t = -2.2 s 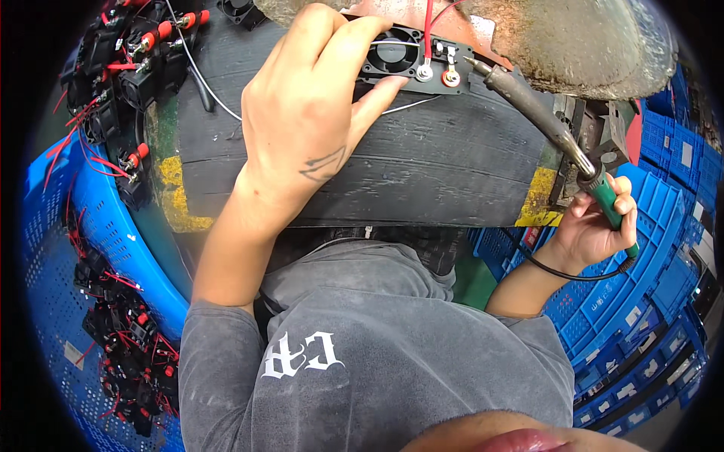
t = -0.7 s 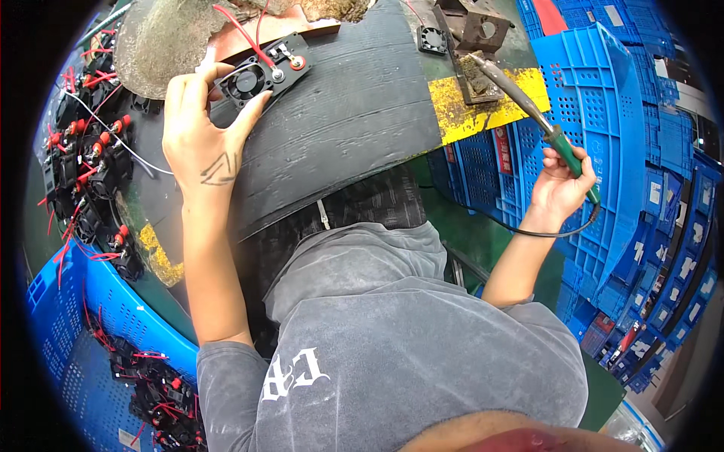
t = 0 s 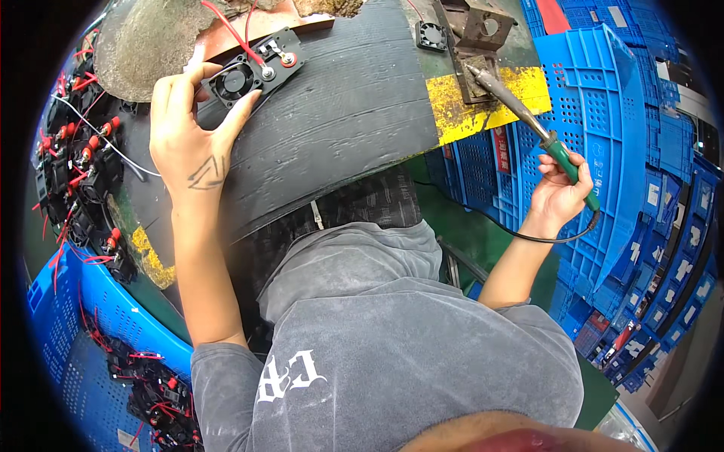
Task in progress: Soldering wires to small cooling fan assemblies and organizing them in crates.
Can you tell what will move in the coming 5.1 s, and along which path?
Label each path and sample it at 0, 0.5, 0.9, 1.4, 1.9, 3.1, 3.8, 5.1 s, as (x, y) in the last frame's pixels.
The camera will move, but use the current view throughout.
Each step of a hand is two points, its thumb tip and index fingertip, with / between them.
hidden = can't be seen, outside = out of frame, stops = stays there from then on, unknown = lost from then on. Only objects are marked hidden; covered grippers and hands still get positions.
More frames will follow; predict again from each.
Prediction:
green-handled soldering iron: (536, 127) (549, 133) (544, 120) (542, 128) (540, 133) (537, 120) (536, 114) (377, 72)
black fan assembly with red wires: (252, 75) (250, 76) (250, 76) (251, 76) (246, 74) (124, 260) (111, 72) (107, 80)
short piece of solder wire: (215, 75) (215, 76) (216, 74) (216, 76) (215, 72) (94, 287) (66, 105) (97, 332)
left hand: (252, 93)/(218, 67) (252, 92)/(218, 66) (249, 94)/(218, 67) (251, 93)/(219, 66) (250, 92)/(217, 64) (152, 275)/(92, 268) (128, 75)/(93, 89) (117, 333)/(116, 340)
right hand: (585, 166)/(569, 152) (604, 177)/(582, 163) (596, 162)/(577, 140) (578, 172)/(571, 145) (573, 193)/(573, 165) (577, 173)/(564, 144) (576, 168)/(566, 140) (463, 100)/(424, 75)

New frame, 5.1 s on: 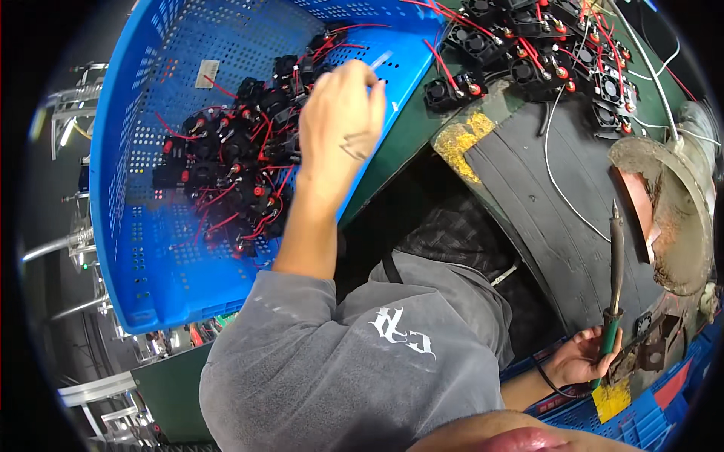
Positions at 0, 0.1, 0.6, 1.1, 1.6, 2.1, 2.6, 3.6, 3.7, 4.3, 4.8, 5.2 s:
green-handled soldering iron: (615, 294) (610, 290) (612, 293) (610, 294) (607, 339) (602, 372) (601, 372) (609, 358) (611, 358) (606, 365) (602, 368) (600, 371)
black fan assembly with red wires: hidden hidden (315, 67) (369, 40) (536, 167) (612, 228) (622, 211) (626, 218) (624, 217) (617, 218) (613, 222) (611, 226)
short piece of solder wire: (379, 61) (317, 51) (313, 61) (314, 19) (474, 154) (593, 169) (605, 172) (621, 192) (624, 206) (626, 200) stops
left hand: (384, 90)/(372, 87) (320, 83)/(311, 77) (317, 87)/(320, 60) (353, 17)/(342, 25) (511, 115)/(497, 146) (620, 198)/(586, 198) (623, 202)/(596, 193) (609, 206)/(626, 186) (623, 213)/(636, 189) (623, 216)/(625, 197) (623, 209)/(621, 191) (627, 206)/(622, 194)
right hand: (609, 358)/(619, 326) (607, 358)/(616, 326) (606, 359)/(617, 327) (605, 358)/(614, 326) (584, 409)/(604, 376) (570, 432)/(590, 406) (571, 432)/(592, 404) (584, 423)/(603, 392) (585, 424)/(605, 393) (576, 430)/(597, 400) unknown

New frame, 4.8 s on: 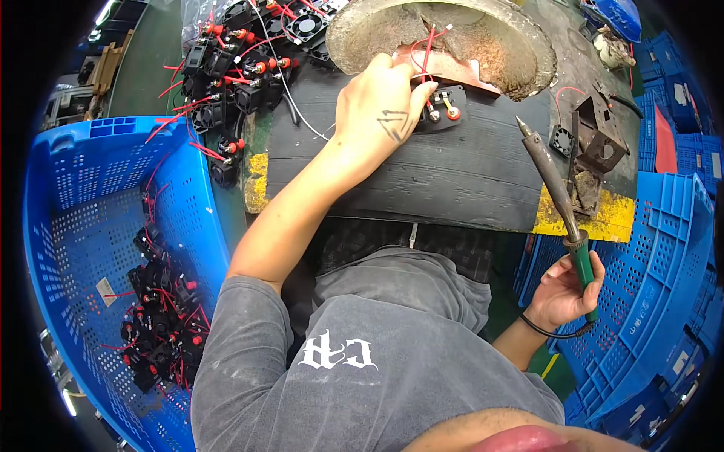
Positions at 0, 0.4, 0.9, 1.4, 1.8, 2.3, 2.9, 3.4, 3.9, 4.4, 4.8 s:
black fan assembly with red wires: (431, 106) (433, 111) (433, 114) (433, 114) (435, 118) (433, 113) (431, 111) (430, 94) stops
short piece of solder wire: (419, 76) (421, 73) (411, 75) (414, 76) (418, 75) (416, 74) (407, 94) (410, 77) (415, 76) (404, 81) (419, 83)
left hand: (428, 88)/(414, 76) (428, 81)/(418, 77) (428, 81)/(417, 77) (430, 85)/(414, 80) (438, 87)/(421, 85) (432, 77)/(417, 81) (403, 129)/(408, 93) (402, 105)/(409, 67) (405, 104)/(414, 66) (402, 114)/(404, 70) (422, 120)/(412, 78)

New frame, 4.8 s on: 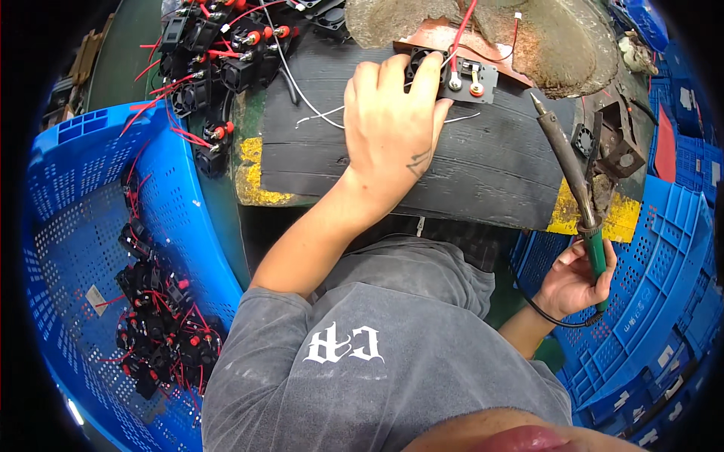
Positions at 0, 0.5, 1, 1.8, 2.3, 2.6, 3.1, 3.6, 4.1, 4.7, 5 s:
green-handled soldering iron: (583, 203) (583, 208) (582, 206) (585, 188) (585, 194) (591, 201) (595, 216) (604, 230) (603, 214) (591, 226) (582, 200)
short piece of solder wire: (443, 63) (441, 57) (442, 55) (420, 97) (420, 119) (396, 131) (376, 183) (376, 214) (379, 207) (326, 132) (417, 46)
left hand: (443, 104)/(438, 57) (438, 98)/(434, 52) (429, 96)/(433, 52) (400, 112)/(411, 85) (408, 149)/(431, 134) (389, 137)/(405, 115) (335, 153)/(343, 141) (349, 216)/(372, 205) (369, 250)/(386, 241) (316, 146)/(326, 122) (391, 40)/(410, 25)
right hand: (612, 280)/(604, 239) (610, 282)/(604, 241) (611, 280)/(603, 237) (619, 268)/(610, 220) (617, 276)/(612, 228) (618, 283)/(614, 235) (616, 302)/(615, 252) (618, 323)/(620, 274) (624, 307)/(624, 257) (614, 307)/(612, 258) (612, 275)/(607, 228)

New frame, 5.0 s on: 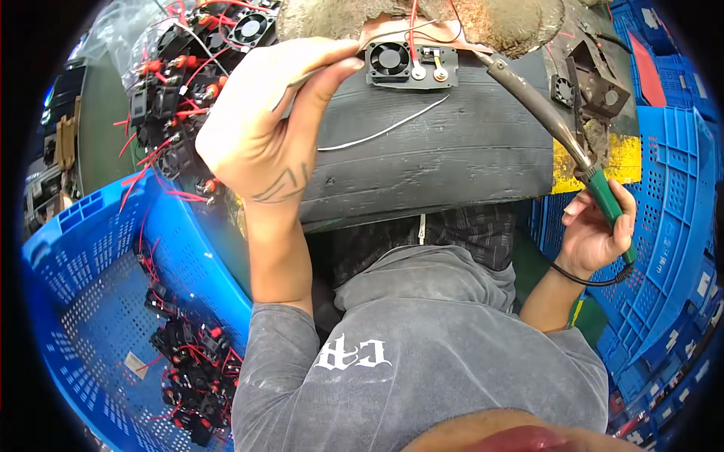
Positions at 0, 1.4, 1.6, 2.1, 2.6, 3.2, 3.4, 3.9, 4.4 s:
green-handled soldering iron: (577, 153) (558, 128) (558, 127) (559, 125) (560, 125) (560, 118) stops
short piece of solder wire: (353, 54) (350, 74) (348, 74) (351, 75) (353, 75) (358, 75) (359, 75) (368, 77) hidden
left hand: (328, 57)/(338, 37) (342, 74)/(343, 57) (345, 74)/(343, 59) (352, 73)/(349, 56) (357, 76)/(354, 58) (358, 74)/(354, 56) (358, 75)/(354, 56) (368, 77)/(364, 56) unknown
right hand: (628, 222)/(610, 174) (630, 188)/(600, 145) unknown

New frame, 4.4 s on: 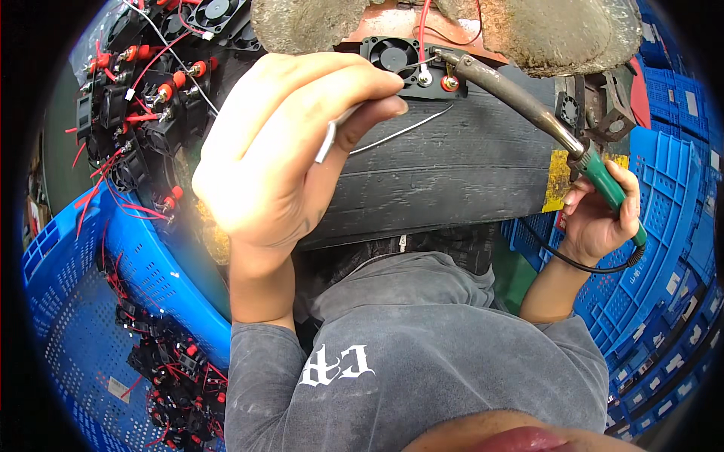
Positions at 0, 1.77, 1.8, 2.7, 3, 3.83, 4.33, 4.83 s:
green-handled soldering iron: (568, 140) (574, 136) (572, 135) (584, 141) (574, 142) (570, 136) (571, 135) (573, 140)
short piece of solder wire: hidden (371, 85) (369, 87) (381, 90) (392, 92) (391, 88) (393, 88) (398, 92)
right hand: (636, 204)/(608, 156) (642, 195)/(611, 146) (643, 196)/(612, 146) (649, 206)/(621, 160) (636, 201)/(609, 160) (633, 196)/(606, 150) (636, 187)/(607, 146) (641, 196)/(610, 151)

